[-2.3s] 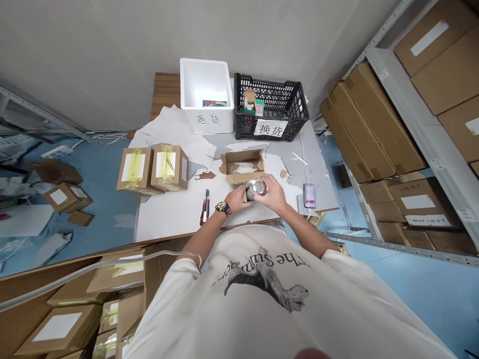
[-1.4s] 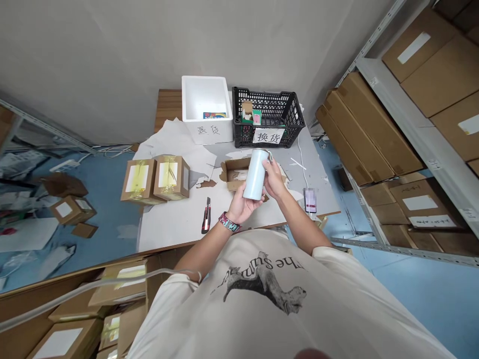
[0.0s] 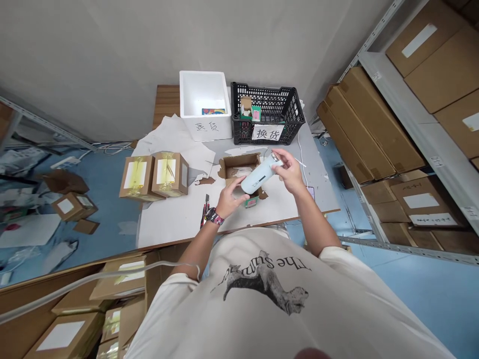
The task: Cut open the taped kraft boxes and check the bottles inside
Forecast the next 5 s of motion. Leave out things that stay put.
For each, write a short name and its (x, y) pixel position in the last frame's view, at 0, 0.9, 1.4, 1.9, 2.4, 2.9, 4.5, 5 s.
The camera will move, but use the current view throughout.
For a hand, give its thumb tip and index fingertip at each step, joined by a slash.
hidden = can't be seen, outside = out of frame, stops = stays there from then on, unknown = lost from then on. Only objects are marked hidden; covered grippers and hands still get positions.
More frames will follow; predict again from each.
light blue bottle with silver cap: (260, 174) (258, 190) (264, 186) (259, 195) (281, 170) (263, 107) stops
small green product box: (252, 200) (249, 197) (255, 195) (257, 197) (279, 172) (261, 111) stops
left hand: (252, 196)/(246, 177) (258, 205)/(249, 196) (261, 204)/(252, 193) (261, 206)/(259, 194) (273, 179)/(273, 163) (269, 114)/(258, 99) unknown
right hand: (271, 166)/(273, 151) (263, 192)/(256, 176) (264, 193)/(260, 178) (264, 198)/(258, 188) (277, 179)/(278, 160) (260, 120)/(261, 110) unknown

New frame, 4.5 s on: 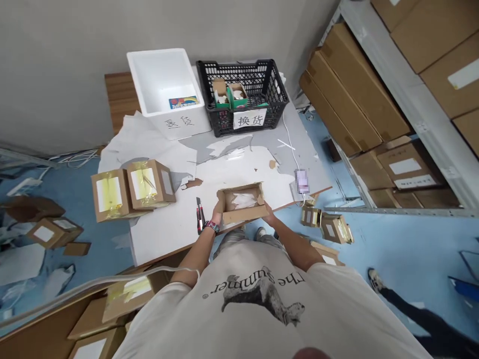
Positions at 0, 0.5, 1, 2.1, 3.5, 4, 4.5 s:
yellow-taped kraft box: (150, 184) (150, 184) (150, 184) (150, 184) (207, 179) (246, 187) (244, 189)

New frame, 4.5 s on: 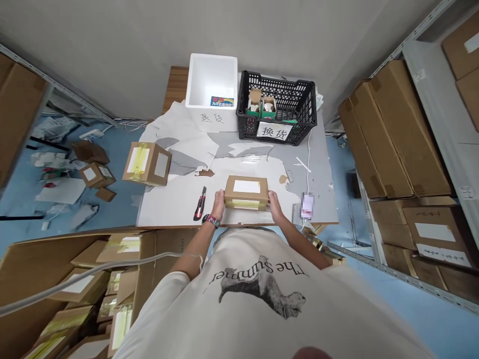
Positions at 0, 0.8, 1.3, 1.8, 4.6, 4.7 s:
red and black utility knife: (200, 204) (200, 204) (200, 204) (200, 204) (241, 196) (242, 196)
right hand: (269, 193)/(266, 193) (269, 196)/(268, 196) (270, 197)/(263, 203) (253, 195)/(260, 189) (241, 202)/(240, 201) (241, 202)/(240, 201)

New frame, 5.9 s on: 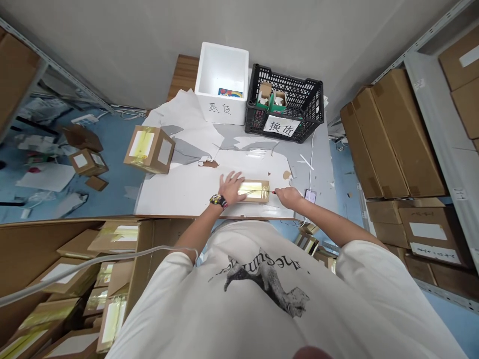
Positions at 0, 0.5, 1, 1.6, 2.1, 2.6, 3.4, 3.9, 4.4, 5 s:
red and black utility knife: (278, 192) (285, 194) (283, 196) (276, 200) (275, 199) (294, 194) (285, 197) (281, 191) (297, 199) (232, 179)
left hand: (246, 196)/(246, 179) (259, 193)/(263, 183) (260, 190)/(263, 181) (260, 189)/(263, 182) (259, 189)/(263, 182) (261, 199)/(266, 194) (264, 204)/(263, 194) (262, 203)/(263, 197) (261, 194)/(263, 190) (239, 185)/(233, 178)
right hand: (284, 196)/(279, 195) (287, 197)/(286, 196) (285, 200)/(284, 193) (278, 205)/(279, 198) (276, 203)/(278, 195) (295, 197)/(291, 194) (287, 199)/(288, 203) (278, 193)/(282, 196) (291, 192)/(295, 190) (250, 190)/(243, 187)

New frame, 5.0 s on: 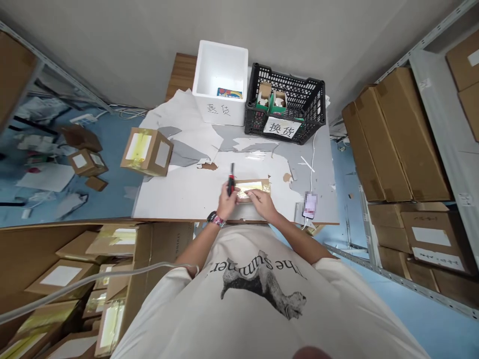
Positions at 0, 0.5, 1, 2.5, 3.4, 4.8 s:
red and black utility knife: (231, 182) (213, 198) (214, 200) (221, 204) (219, 200) (214, 201)
small gray plastic case: (299, 212) (299, 212) (299, 212) (299, 212) (299, 212) (296, 187)
left hand: (238, 188)/(232, 180) (210, 201)/(211, 198) (211, 202)/(213, 198) (217, 211)/(220, 199) (216, 208)/(218, 197) (211, 209)/(211, 197)
right hand: (248, 194)/(241, 190) (240, 205)/(238, 198) (239, 201)/(238, 200) (240, 187)/(235, 181) (240, 187)/(236, 182) (297, 191)/(298, 185)

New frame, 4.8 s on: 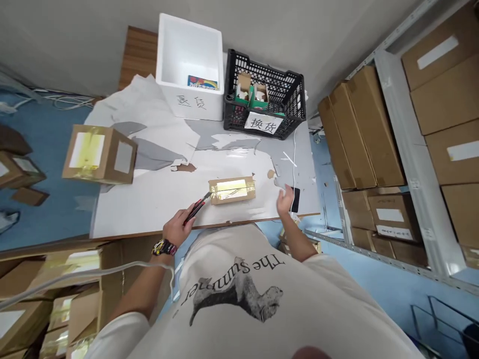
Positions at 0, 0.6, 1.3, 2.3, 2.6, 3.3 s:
yellow-taped kraft box: (232, 189) (228, 188) (234, 190) (233, 192) (231, 179) (231, 190)
red and black utility knife: (196, 208) (195, 206) (195, 197) (178, 204) stops
small gray plastic case: (281, 184) (284, 207) stops
left hand: (193, 218)/(192, 205) (193, 214)/(192, 201) (193, 205)/(196, 193) (217, 190)/(214, 188) (213, 193)/(211, 182) (217, 203)/(210, 188)
right hand: (282, 189)/(282, 182) (235, 189)/(230, 177) (222, 184)/(222, 185) (250, 184)/(251, 185) unknown

